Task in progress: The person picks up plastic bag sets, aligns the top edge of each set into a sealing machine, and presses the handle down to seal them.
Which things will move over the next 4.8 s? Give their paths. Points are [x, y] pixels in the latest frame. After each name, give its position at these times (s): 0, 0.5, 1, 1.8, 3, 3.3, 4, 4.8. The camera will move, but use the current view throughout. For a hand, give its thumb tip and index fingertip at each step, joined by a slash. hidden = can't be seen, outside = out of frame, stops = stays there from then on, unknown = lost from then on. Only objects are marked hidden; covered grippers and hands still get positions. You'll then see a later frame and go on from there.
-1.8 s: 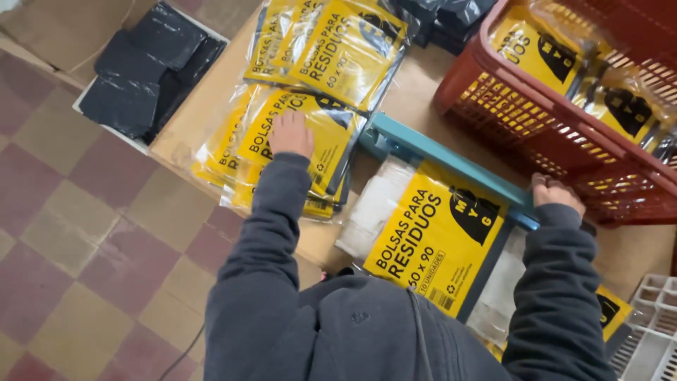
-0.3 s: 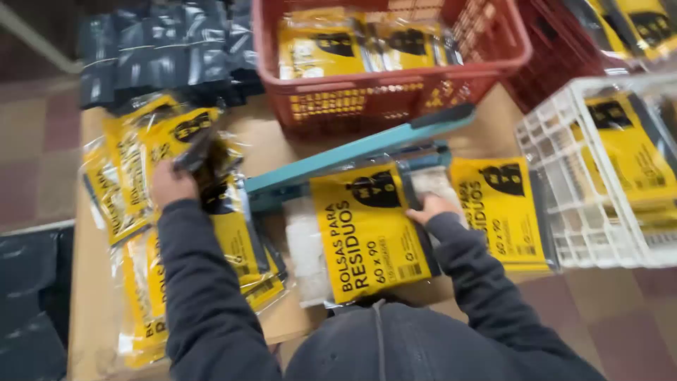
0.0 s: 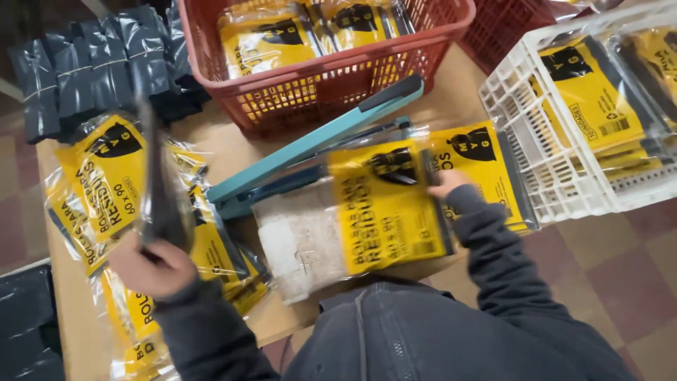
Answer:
teal heat sealer with handle: [312, 148] [312, 148] [312, 148] [322, 154] [328, 167] [329, 166] [322, 142] [322, 142]
yellow pack of garbage bags: [389, 206] [472, 171] [472, 171] [472, 171] [472, 171] [472, 171] [472, 171] hidden
yellow pack of garbage bags: [161, 185] [351, 228] [352, 230] [352, 221] [360, 228] [360, 228] [351, 219] [490, 179]
yellow pack of garbage bags: [106, 178] [106, 178] [106, 178] [106, 178] [117, 180] [117, 179] [118, 165] [361, 216]
left hand: [147, 237]/[152, 239] [370, 256]/[360, 238] [284, 200]/[282, 204] [279, 189]/[280, 200] [185, 210]/[173, 193] [187, 206]/[175, 191] [154, 184]/[149, 190] [377, 262]/[366, 248]
right hand: [424, 191]/[435, 187] [397, 177]/[404, 174] [376, 157]/[382, 155] [346, 118]/[355, 115] [351, 134]/[363, 133] [356, 124]/[365, 124] [385, 204]/[405, 198] [387, 178]/[397, 176]

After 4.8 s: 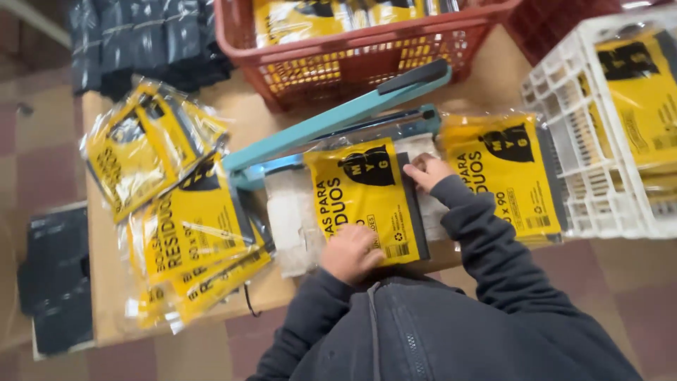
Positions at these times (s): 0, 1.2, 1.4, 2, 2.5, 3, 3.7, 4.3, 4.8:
teal heat sealer with handle: [336, 122] [344, 137] [349, 139] [355, 148] [355, 151] [351, 137] [349, 126] stops
yellow pack of garbage bags: [367, 203] [367, 211] [365, 211] [369, 211] [369, 211] [369, 211] [361, 208] [495, 178] [519, 177]
yellow pack of garbage bags: [129, 159] [129, 159] [129, 159] [129, 159] [142, 157] [136, 158] [100, 175] [354, 203] [371, 215]
left hand: [379, 250]/[370, 235] [302, 173]/[301, 178] [300, 173]/[300, 179] [214, 166]/[213, 167] [181, 184]/[180, 175] [164, 197]/[168, 190] [71, 203]/[68, 201] [384, 252]/[383, 248] [313, 197]/[296, 196]
right hand: [401, 168]/[412, 167] [362, 114]/[372, 118] [368, 99]/[378, 100] [380, 118]/[390, 118] [379, 122]/[391, 123] [378, 98]/[384, 97] [396, 184]/[412, 179] [515, 171]/[527, 175] [413, 151]/[417, 149]

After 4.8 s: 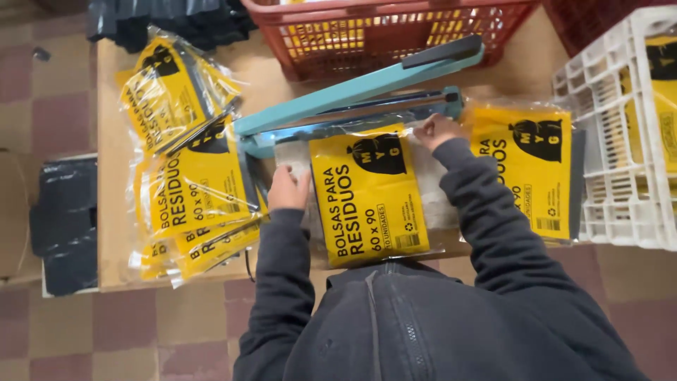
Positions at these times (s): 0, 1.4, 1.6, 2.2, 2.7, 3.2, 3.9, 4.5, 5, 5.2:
teal heat sealer with handle: [358, 90] [358, 90] [358, 90] [364, 106] [368, 118] [373, 127] [369, 121] [374, 98] stops
yellow pack of garbage bags: [368, 196] [374, 199] [370, 195] [370, 190] [365, 192] [363, 191] [363, 191] [363, 191] [360, 185] [361, 183]
yellow pack of garbage bags: [162, 97] [162, 97] [162, 97] [162, 97] [162, 97] [169, 97] [153, 96] [111, 91] [237, 150] [278, 164]
left hand: [310, 171]/[292, 167] [315, 167]/[310, 173] [311, 155]/[305, 159] [310, 146]/[307, 152] [306, 147]/[306, 155] [206, 143]/[200, 119] [192, 137]/[188, 122] [76, 103]/[72, 93] [165, 152]/[156, 157] [206, 162]/[204, 159]
right hand: [420, 132]/[425, 130] [413, 135]/[417, 130] [418, 130]/[424, 128] [378, 62]/[390, 67] [405, 87]/[412, 88] [403, 96]/[410, 98] [398, 89]/[402, 86] [382, 138]/[397, 136] [401, 166]/[432, 145] [409, 162]/[417, 156]

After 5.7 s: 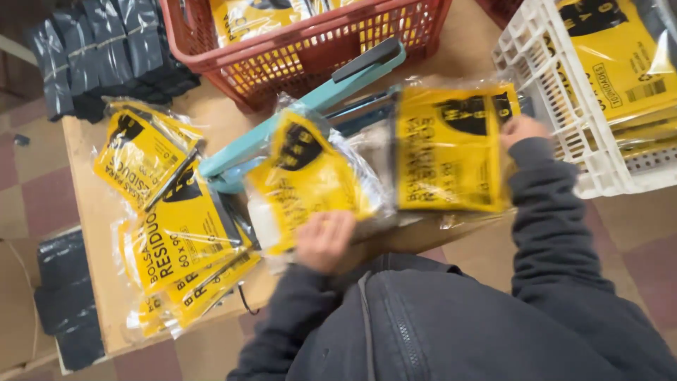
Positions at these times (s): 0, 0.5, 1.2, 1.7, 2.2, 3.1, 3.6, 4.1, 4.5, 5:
teal heat sealer with handle: [307, 109] [307, 109] [307, 109] [321, 119] [335, 128] [329, 128] [307, 114] [303, 105] stops
yellow pack of garbage bags: [450, 150] [494, 145] [494, 145] [494, 145] [494, 145] [494, 145] [494, 145] [494, 145] hidden hidden
yellow pack of garbage bags: [309, 180] [341, 190] [341, 195] [339, 196] [336, 190] [336, 190] [336, 190] [331, 180] [460, 139] [479, 138]
yellow pack of garbage bags: [137, 156] [137, 156] [137, 156] [137, 156] [137, 156] [115, 122] [98, 225] [180, 209] [324, 175] [336, 190]
left hand: [348, 223]/[347, 217] [281, 182]/[263, 183] [273, 159]/[274, 165] [272, 158]/[275, 168] [221, 150]/[224, 161] [135, 152]/[131, 151] [70, 235]/[65, 226] [155, 226]/[146, 212] [357, 228]/[356, 214] [277, 175]/[266, 179]
right hand: [499, 135]/[506, 132] [372, 136]/[378, 123] [372, 126]/[380, 125] [310, 88]/[329, 86] [348, 90]/[360, 91] [338, 92]/[350, 91] [320, 77]/[330, 86] [369, 156]/[381, 153] [494, 127]/[506, 129] [367, 125]/[378, 127]

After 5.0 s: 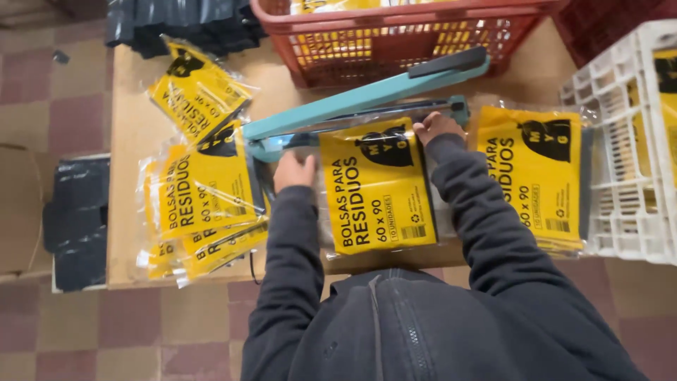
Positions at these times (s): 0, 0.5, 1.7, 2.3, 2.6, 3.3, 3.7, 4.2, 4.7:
teal heat sealer with handle: [363, 98] [363, 98] [373, 115] [369, 114] [369, 107] [393, 83] stops
yellow pack of garbage bags: [377, 186] [384, 190] [377, 183] [377, 183] [377, 183] [380, 174] [422, 172] [570, 159] [570, 159]
yellow pack of garbage bags: [199, 93] [199, 93] [203, 79] [200, 83] [188, 60] [194, 155] [347, 126] [403, 180] [399, 186]
left hand: [312, 158]/[299, 160] [320, 145]/[313, 146] [209, 123]/[201, 129] [235, 97]/[232, 97] [185, 90]/[182, 88] [147, 170]/[139, 162] [303, 196]/[300, 180] [362, 181]/[343, 170] [419, 186]/[417, 160]
right hand: [417, 125]/[426, 129] [423, 133]/[432, 135] [411, 78]/[425, 77] [407, 75]/[422, 82] [405, 70]/[417, 73] [410, 155]/[433, 155] [456, 166]/[465, 165] [473, 146]/[485, 140] [420, 134]/[427, 125]

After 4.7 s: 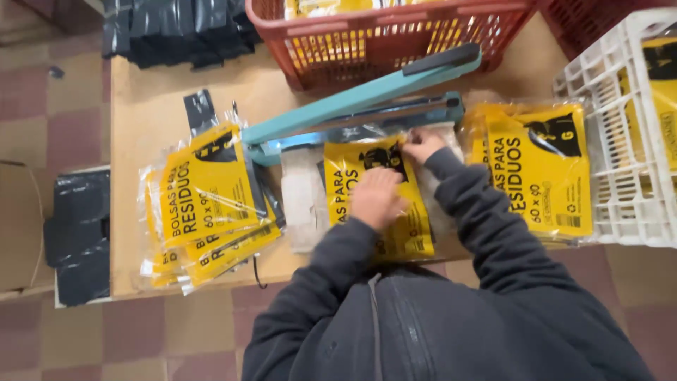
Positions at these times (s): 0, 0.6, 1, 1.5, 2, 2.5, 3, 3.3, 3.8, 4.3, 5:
teal heat sealer with handle: [358, 99] [358, 99] [358, 99] [358, 99] [358, 99] [368, 106] [369, 120] [373, 114] [368, 114] [362, 111] [367, 72]
yellow pack of garbage bags: [378, 199] [372, 195] [377, 204] [382, 200] [374, 197] [372, 194] [375, 195] [378, 190] [376, 188] [383, 185] [404, 207]
left hand: [398, 198]/[395, 173] [425, 232]/[425, 197] [363, 186]/[357, 169] [330, 161]/[328, 162] [312, 149]/[305, 152] [312, 147]/[304, 151] [320, 150]/[308, 153] [340, 168]/[326, 173] [347, 170]/[332, 179] [346, 174]/[331, 180] [389, 189]/[374, 211]
right hand: [400, 146]/[407, 137] [423, 102]/[424, 98] [437, 120]/[439, 121] [423, 148]/[424, 146] [422, 132]/[427, 129] [391, 67]/[408, 71] [408, 95]/[413, 96] [412, 94]/[419, 97] [408, 91]/[415, 94] [408, 61]/[415, 68] [414, 178]/[425, 156]

